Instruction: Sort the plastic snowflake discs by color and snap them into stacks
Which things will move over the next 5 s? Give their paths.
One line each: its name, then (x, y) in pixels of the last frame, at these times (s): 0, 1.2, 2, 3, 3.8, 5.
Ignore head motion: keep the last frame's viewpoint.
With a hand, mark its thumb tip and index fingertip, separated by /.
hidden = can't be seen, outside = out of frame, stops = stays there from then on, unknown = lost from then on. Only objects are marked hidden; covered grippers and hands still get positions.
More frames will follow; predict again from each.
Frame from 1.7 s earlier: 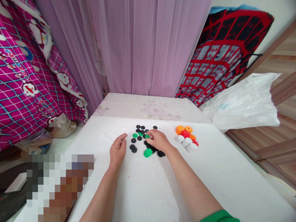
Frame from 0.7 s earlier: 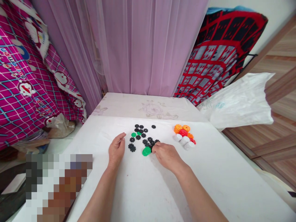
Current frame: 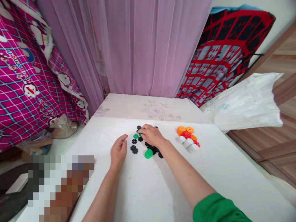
green snowflake disc: (140, 134) (150, 138) (150, 151) hidden hidden hidden
green snowflake disc: (136, 136) (136, 136) (136, 136) (154, 147) hidden hidden
right hand: (143, 134)/(138, 134) (152, 138)/(152, 140) (154, 139)/(153, 142) (155, 144)/(155, 144) (146, 154)/(151, 148) (147, 155)/(151, 153)

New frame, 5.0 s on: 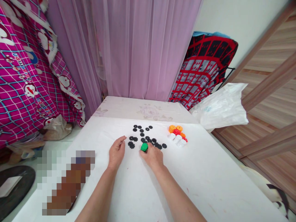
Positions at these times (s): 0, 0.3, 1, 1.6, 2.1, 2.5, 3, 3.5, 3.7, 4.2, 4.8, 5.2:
stack of green discs: (144, 147) (145, 148) (146, 150) (144, 148) (162, 150) (172, 144) (172, 144) (173, 141) stops
right hand: (143, 150)/(146, 149) (144, 151)/(147, 150) (145, 152)/(148, 152) (143, 151)/(146, 150) (161, 153)/(164, 154) (169, 146)/(173, 148) (173, 156)/(171, 155) (172, 149)/(170, 148) (171, 149)/(169, 146) (165, 144)/(168, 138) (169, 150)/(167, 146) (173, 149)/(170, 148)

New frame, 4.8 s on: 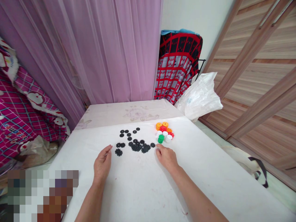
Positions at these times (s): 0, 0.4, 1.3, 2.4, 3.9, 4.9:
pile of black discs: (139, 146) (139, 146) (136, 145) (129, 143) (125, 142) (125, 142)
left hand: (109, 151)/(111, 147) (109, 151)/(111, 147) (110, 151)/(111, 146) (125, 150)/(123, 141) (101, 148)/(101, 142) (103, 148)/(103, 142)
right hand: (158, 149)/(156, 145) (162, 147)/(160, 146) (136, 148)/(141, 138) (142, 138)/(137, 137) (129, 155)/(129, 151) (132, 150)/(133, 148)

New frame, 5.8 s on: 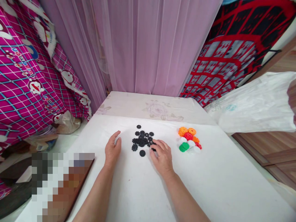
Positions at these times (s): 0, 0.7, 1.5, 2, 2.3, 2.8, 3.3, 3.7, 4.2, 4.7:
black snowflake disc: (154, 149) (155, 149) (143, 153) (143, 153) (143, 153) hidden hidden hidden hidden hidden
black snowflake disc: hidden hidden hidden (154, 148) (154, 148) (143, 152) stops
right hand: (152, 149)/(150, 147) (156, 151)/(156, 147) (143, 154)/(143, 151) (154, 149)/(152, 147) (155, 150)/(156, 146) (145, 154)/(145, 150) (143, 155)/(143, 151) (154, 146)/(154, 142) (155, 145)/(155, 140) (156, 145)/(157, 143)

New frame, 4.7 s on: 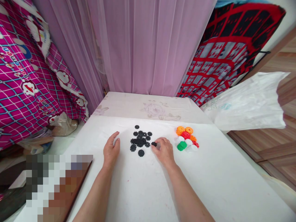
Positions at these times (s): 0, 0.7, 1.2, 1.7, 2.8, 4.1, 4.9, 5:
black snowflake disc: (154, 144) (141, 152) (141, 152) (141, 152) hidden hidden hidden hidden
black snowflake disc: (148, 145) (148, 145) (148, 145) (149, 145) (141, 153) hidden hidden hidden
right hand: (154, 144)/(155, 143) (142, 154)/(142, 150) (152, 146)/(152, 145) (149, 146)/(150, 144) (146, 148)/(144, 145) (142, 153)/(142, 149) (139, 155)/(139, 150) (139, 155)/(139, 149)

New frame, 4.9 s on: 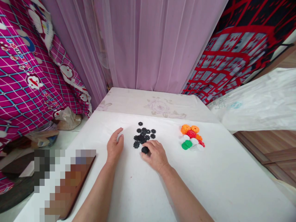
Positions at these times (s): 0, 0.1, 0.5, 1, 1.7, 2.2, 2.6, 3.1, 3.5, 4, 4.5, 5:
black snowflake disc: (153, 136) (153, 136) (153, 136) (152, 141) (145, 149) (145, 150) (145, 150) (145, 150) (145, 150) hidden hidden hidden
black snowflake disc: (154, 131) (154, 131) (154, 131) (154, 131) (154, 131) (154, 131) (154, 131) (154, 131) (150, 147) (145, 149) stops
right hand: (142, 152)/(142, 147) (142, 152)/(142, 146) (153, 139)/(155, 134) (152, 143)/(153, 141) (147, 152)/(146, 148) (154, 136)/(153, 131) (152, 132)/(152, 129) (154, 132)/(155, 132) (150, 148)/(151, 145) (146, 152)/(146, 148) (149, 140)/(147, 134) (149, 139)/(150, 137)

